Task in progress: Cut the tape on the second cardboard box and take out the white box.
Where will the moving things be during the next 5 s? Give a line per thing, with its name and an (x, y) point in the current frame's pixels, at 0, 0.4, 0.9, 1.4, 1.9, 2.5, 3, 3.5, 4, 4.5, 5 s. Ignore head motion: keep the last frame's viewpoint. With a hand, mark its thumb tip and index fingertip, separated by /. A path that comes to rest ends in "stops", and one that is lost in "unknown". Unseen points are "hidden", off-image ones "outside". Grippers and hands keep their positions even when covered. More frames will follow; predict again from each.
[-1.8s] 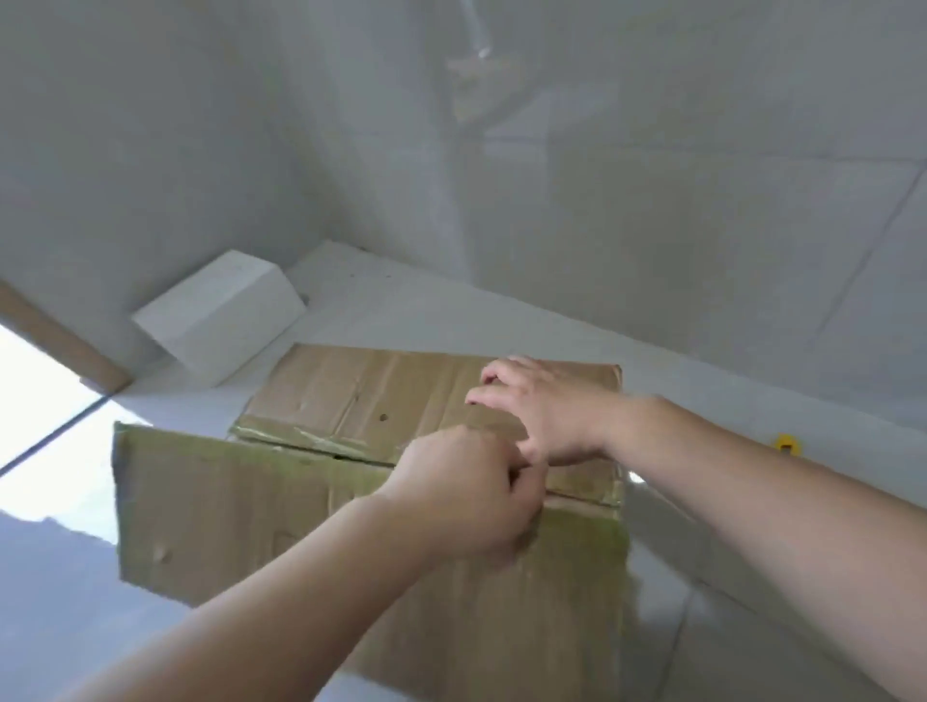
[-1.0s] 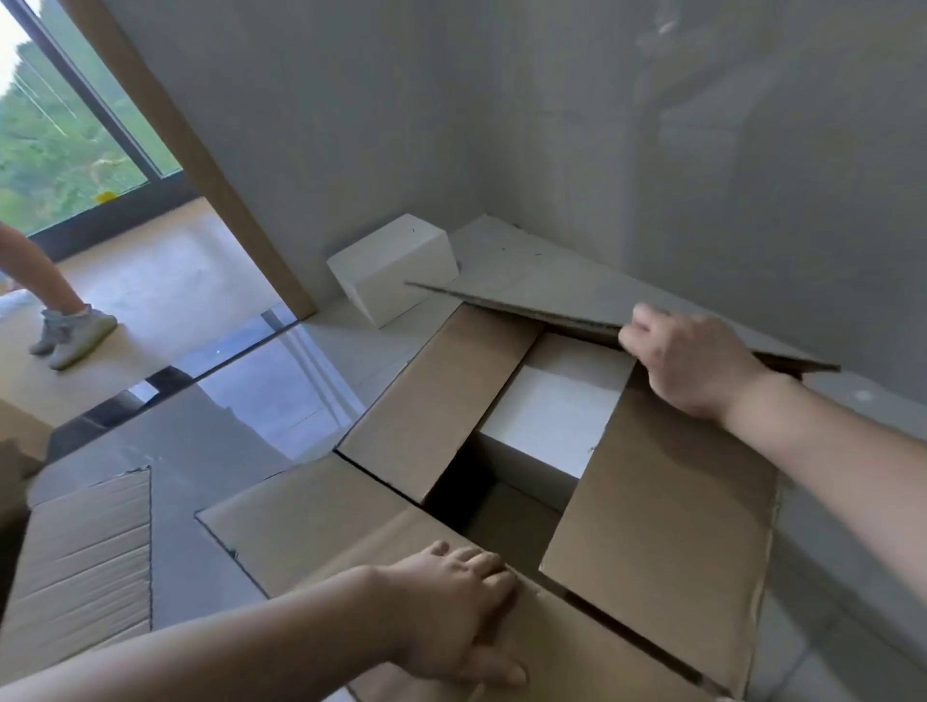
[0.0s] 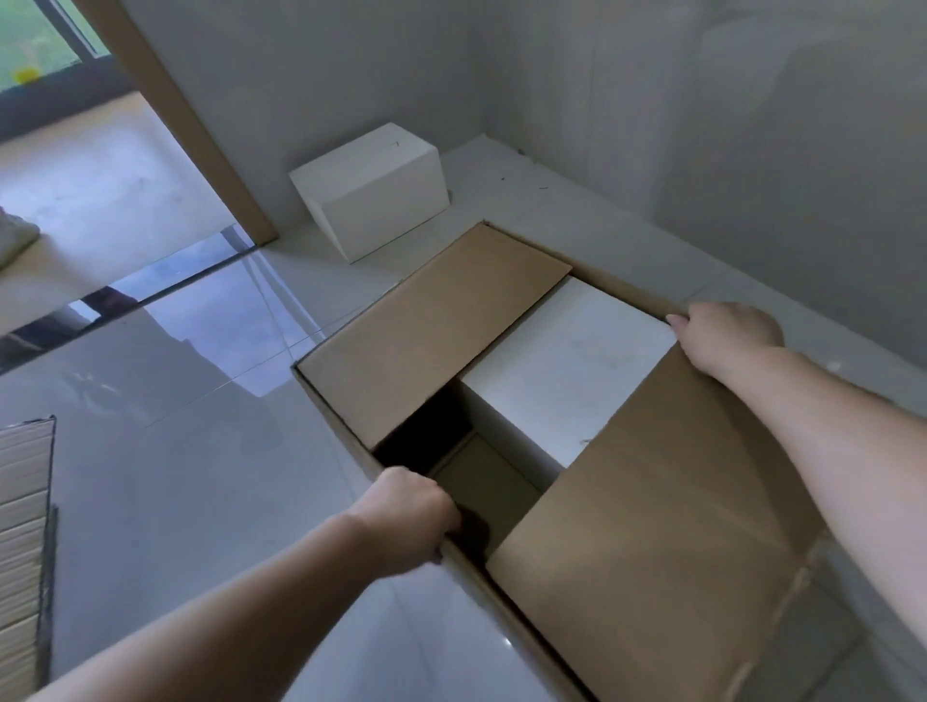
brown cardboard box: (550, 441) (531, 458) (509, 506) (532, 536) (508, 496) (521, 567) (518, 526) (539, 460) (552, 477) (539, 493) (539, 493)
white box with red stickers: (565, 376) (565, 376) (565, 376) (565, 376) (565, 376) (565, 376) (565, 376) (565, 376) (565, 376) (567, 531) (566, 534)
left hand: (444, 539)/(440, 527) (358, 454)/(386, 460) (397, 493)/(413, 548) outside outside (495, 528)/(475, 549) (414, 400)/(421, 325) (414, 325)/(401, 268) (414, 318)/(409, 305) (450, 499)/(464, 515) (493, 476)/(532, 506)
right hand: (679, 308)/(701, 326) (683, 373)/(691, 359) (641, 410)/(690, 447) outside outside (537, 581)/(551, 535) (515, 510)/(521, 433) (493, 393)/(510, 349) (491, 392)/(514, 352) (588, 456)/(623, 414) (589, 472)/(644, 435)

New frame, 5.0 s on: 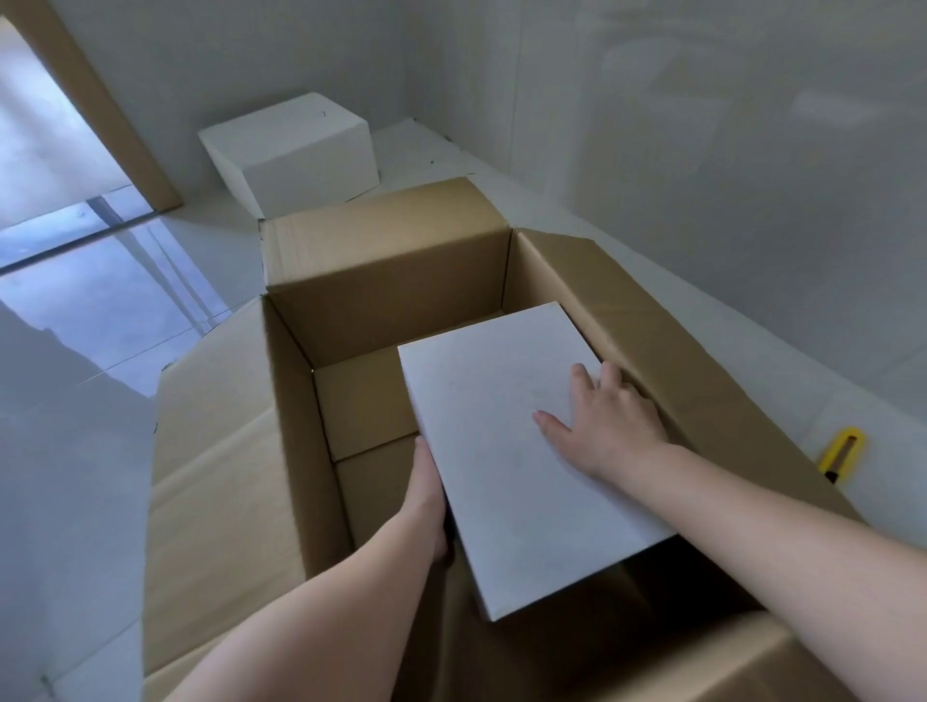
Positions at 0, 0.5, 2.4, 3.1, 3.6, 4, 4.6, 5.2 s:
white box with red stickers: (524, 452) (469, 364) (262, 44) (258, 63) (327, 46) (362, 44) (360, 45) (369, 50)
plain white box: (290, 153) (290, 153) hidden (215, 112) (266, 75) (302, 82) (300, 68) (349, 61)
left hand: (447, 423)/(483, 449) (398, 348)/(436, 359) (238, 36)/(247, 58) (268, 178)/(250, 151) (347, 136)/(302, 135) (377, 119)/(339, 129) (375, 113)/(330, 114) (376, 117)/(328, 113)
right hand: (535, 408)/(579, 377) (483, 323)/(551, 284) (274, 50)/(346, 48) (218, 99)/(247, 48) (309, 67)/(326, 24) (344, 59)/(354, 13) (341, 56)/(368, 10) (395, 45)/(427, 2)

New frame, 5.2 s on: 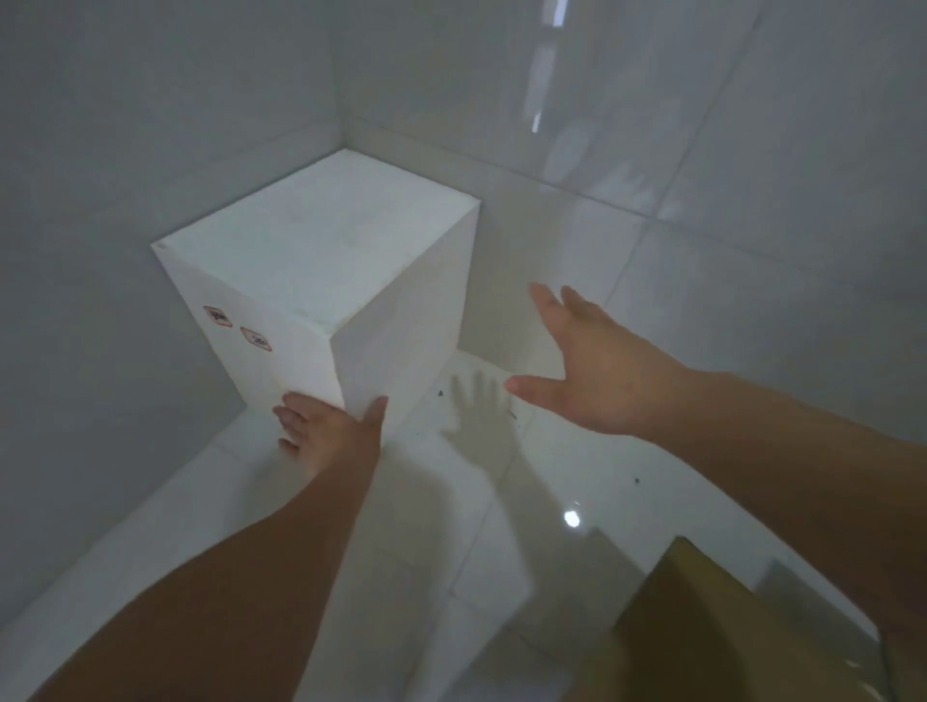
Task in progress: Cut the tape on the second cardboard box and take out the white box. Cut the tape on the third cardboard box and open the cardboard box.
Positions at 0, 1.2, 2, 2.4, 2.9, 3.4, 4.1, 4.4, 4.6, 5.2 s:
brown cardboard box: (710, 644) outside outside hidden outside outside outside outside outside outside
left hand: (380, 396)/(277, 401) outside outside unknown
right hand: (502, 373)/(532, 270) outside unknown

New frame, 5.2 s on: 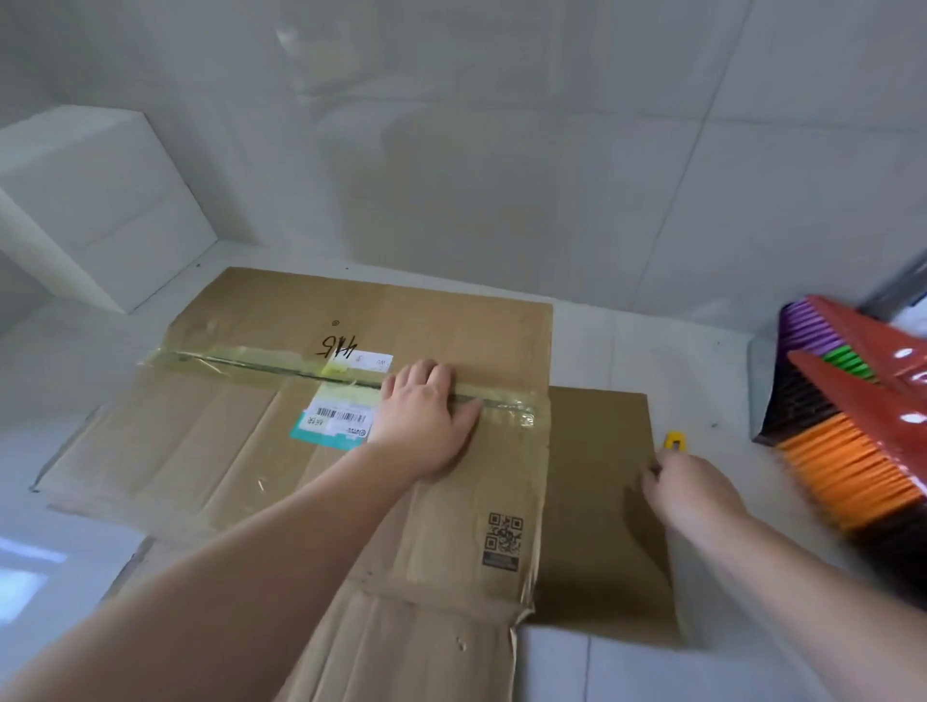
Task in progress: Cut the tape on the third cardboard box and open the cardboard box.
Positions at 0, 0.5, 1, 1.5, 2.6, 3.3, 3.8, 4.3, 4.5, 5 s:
brown cardboard box: (340, 449) (340, 449) (340, 449) (340, 449) (340, 449) (340, 449) (341, 419) (341, 422) (341, 423) (340, 430)
yellow utility knife: (672, 452) (674, 463) (699, 424) (500, 320) (413, 361) (627, 447) (607, 417) (606, 422) (609, 428) (615, 452)
left hand: (476, 393)/(451, 367) (493, 402)/(461, 365) (494, 396)/(462, 358) (488, 303)/(539, 320) (425, 290)/(480, 298) (562, 533)/(542, 524) (555, 538)/(533, 529) (555, 542)/(532, 531) (554, 543)/(532, 536) (538, 529)/(540, 532)
right hand: (650, 470)/(658, 483) (660, 470)/(683, 492) (697, 449)/(703, 452) (520, 350)/(485, 354) (450, 346)/(427, 407) (610, 428)/(598, 438) (589, 405)/(578, 409) (588, 411)/(575, 416) (590, 414)/(579, 422) (593, 433)/(581, 443)

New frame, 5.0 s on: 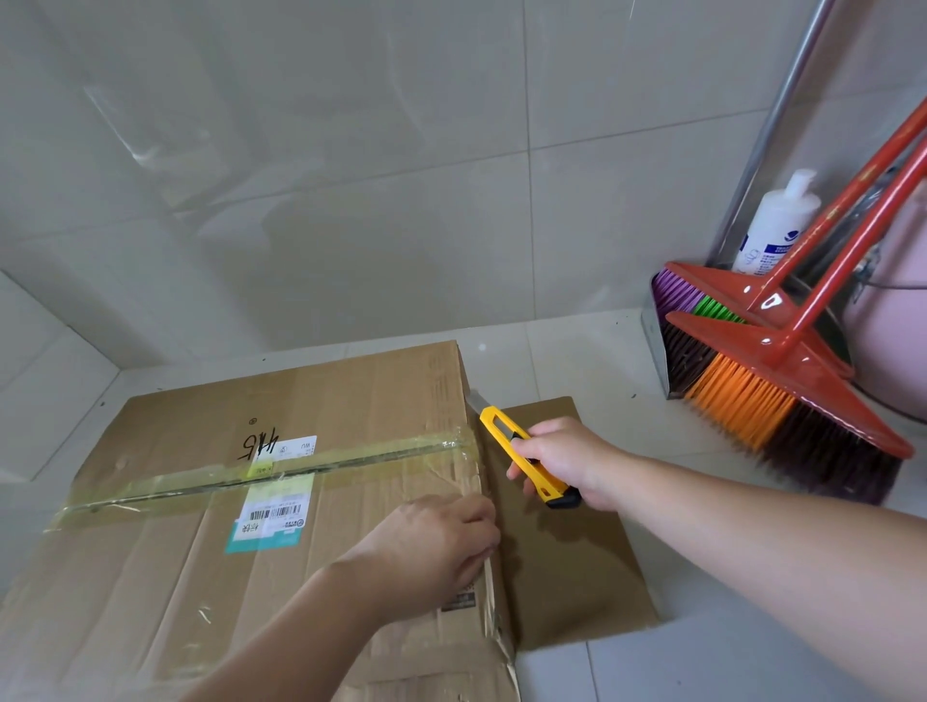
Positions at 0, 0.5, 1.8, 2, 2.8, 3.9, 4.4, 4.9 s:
brown cardboard box: (282, 524) (279, 530) (270, 539) (270, 539) (270, 539) (266, 534) (241, 545) (242, 541)
yellow utility knife: (526, 454) (533, 471) (532, 485) (534, 503) (544, 564) (542, 496) (510, 481) (528, 506)
left hand: (487, 549)/(492, 551) (480, 549)/(493, 550) (474, 644)/(457, 478) (474, 650)/(443, 477) (475, 646)/(438, 475) (470, 554)/(485, 543) (433, 564)/(437, 559) (445, 543)/(455, 545)
right hand: (515, 442)/(509, 455) (520, 458)/(517, 475) (522, 471)/(521, 493) (524, 488)/(521, 512) (528, 548)/(531, 576) (531, 486)/(529, 506) (501, 470)/(500, 491) (516, 496)/(515, 515)

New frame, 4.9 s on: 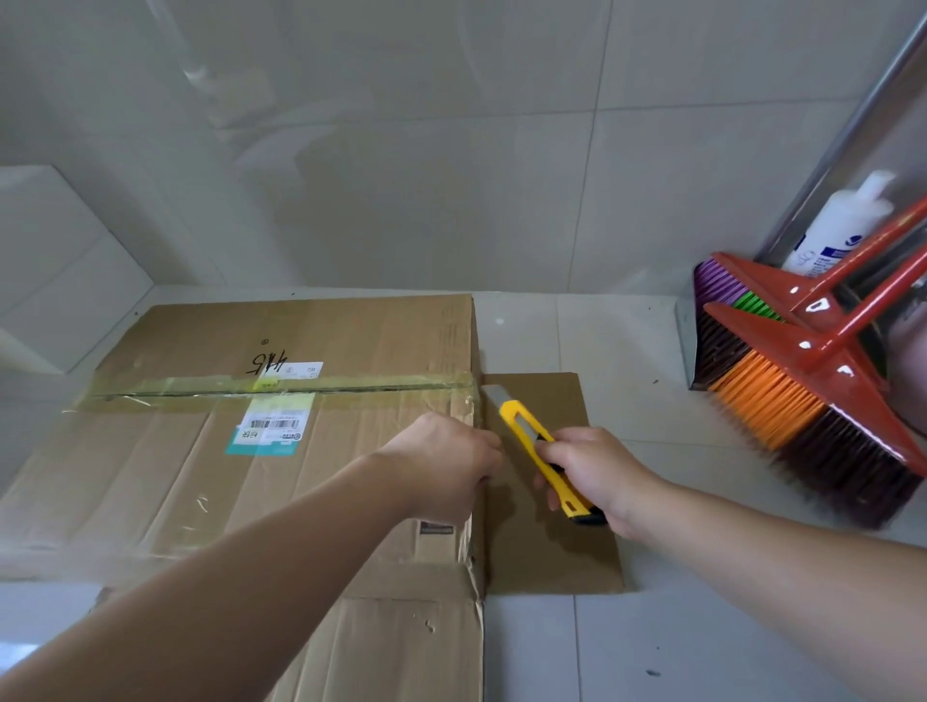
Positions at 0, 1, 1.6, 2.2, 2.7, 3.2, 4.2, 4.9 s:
brown cardboard box: (275, 446) (326, 465) (327, 468) (344, 455) (361, 453) (315, 500) (244, 484) (253, 459)
yellow utility knife: (547, 460) (353, 434) (442, 541) (381, 449) (373, 526) (316, 549) (470, 447) (463, 458)
left hand: (464, 480)/(474, 483) (66, 474)/(20, 489) (47, 493)/(3, 504) outside (88, 400)/(73, 405) outside (296, 567)/(278, 584) (323, 581)/(301, 597)
right hand: (537, 449)/(533, 467) (338, 409)/(345, 448) (398, 550)/(466, 585) (361, 418)/(379, 459) (351, 476)/(385, 487) (296, 500)/(307, 549) (463, 416)/(458, 449) (464, 431)/(450, 447)

